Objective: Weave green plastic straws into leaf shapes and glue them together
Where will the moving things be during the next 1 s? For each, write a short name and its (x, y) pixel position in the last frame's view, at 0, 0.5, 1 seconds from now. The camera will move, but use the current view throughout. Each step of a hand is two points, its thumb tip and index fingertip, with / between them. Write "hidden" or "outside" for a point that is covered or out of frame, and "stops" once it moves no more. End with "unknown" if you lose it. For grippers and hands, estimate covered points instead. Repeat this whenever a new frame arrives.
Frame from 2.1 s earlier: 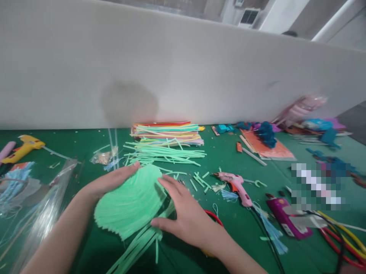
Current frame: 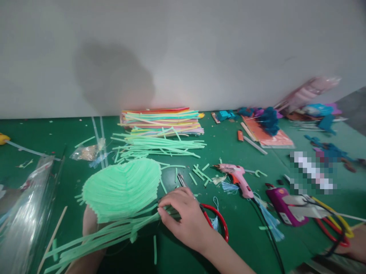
right hand: (162, 208)/(160, 210) (156, 201)/(159, 197) (202, 170)/(199, 172)

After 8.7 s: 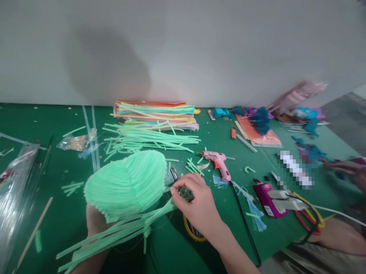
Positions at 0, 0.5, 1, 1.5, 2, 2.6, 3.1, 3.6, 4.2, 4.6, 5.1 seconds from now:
green woven leaf with trailing straws: (127, 185) (112, 202) (96, 222) (102, 215) (98, 215) (99, 212) (99, 214) (96, 215) (95, 214) (97, 213) (99, 219)
right hand: (175, 188)/(174, 193) (164, 192)/(165, 196) (137, 189)/(140, 192) (135, 190)/(136, 194) (134, 188)/(136, 190) (131, 191)/(135, 192) (132, 208)/(132, 210) (130, 215)/(129, 204) (125, 217)/(128, 199) (128, 218)/(129, 200) (153, 213)/(155, 207)

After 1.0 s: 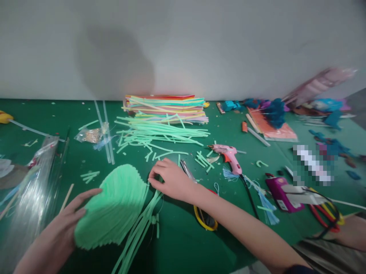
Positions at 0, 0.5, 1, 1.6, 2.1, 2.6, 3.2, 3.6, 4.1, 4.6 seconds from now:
green woven leaf with trailing straws: (114, 207) (117, 202) (114, 201) (115, 199) (115, 200) (113, 201) (111, 200) (113, 199) (115, 205) (124, 201)
left hand: (84, 206)/(95, 190) (140, 199)/(138, 173) (137, 201)/(144, 182) (134, 207)/(145, 199) (128, 206)/(137, 203) (131, 217)/(142, 209) (132, 216)/(140, 207) (133, 217)/(142, 207) (112, 189)/(106, 174) (124, 179)/(124, 171)
right hand: (150, 179)/(152, 182) (147, 180)/(149, 183) (147, 177)/(148, 180) (144, 180)/(147, 182) (145, 196)/(145, 198) (144, 202)/(142, 192) (139, 204)/(141, 188) (142, 205)/(142, 189) (166, 201)/(166, 196) (189, 198)/(187, 198)

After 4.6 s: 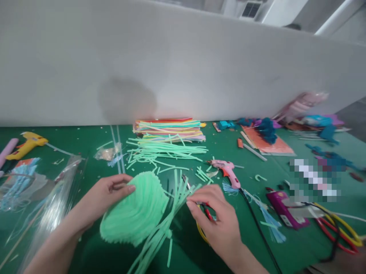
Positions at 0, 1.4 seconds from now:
green woven leaf with trailing straws: (136, 209) (140, 192)
left hand: (136, 189)/(135, 184) (147, 167)/(144, 165)
right hand: (189, 204)/(187, 204) (172, 186)/(171, 189)

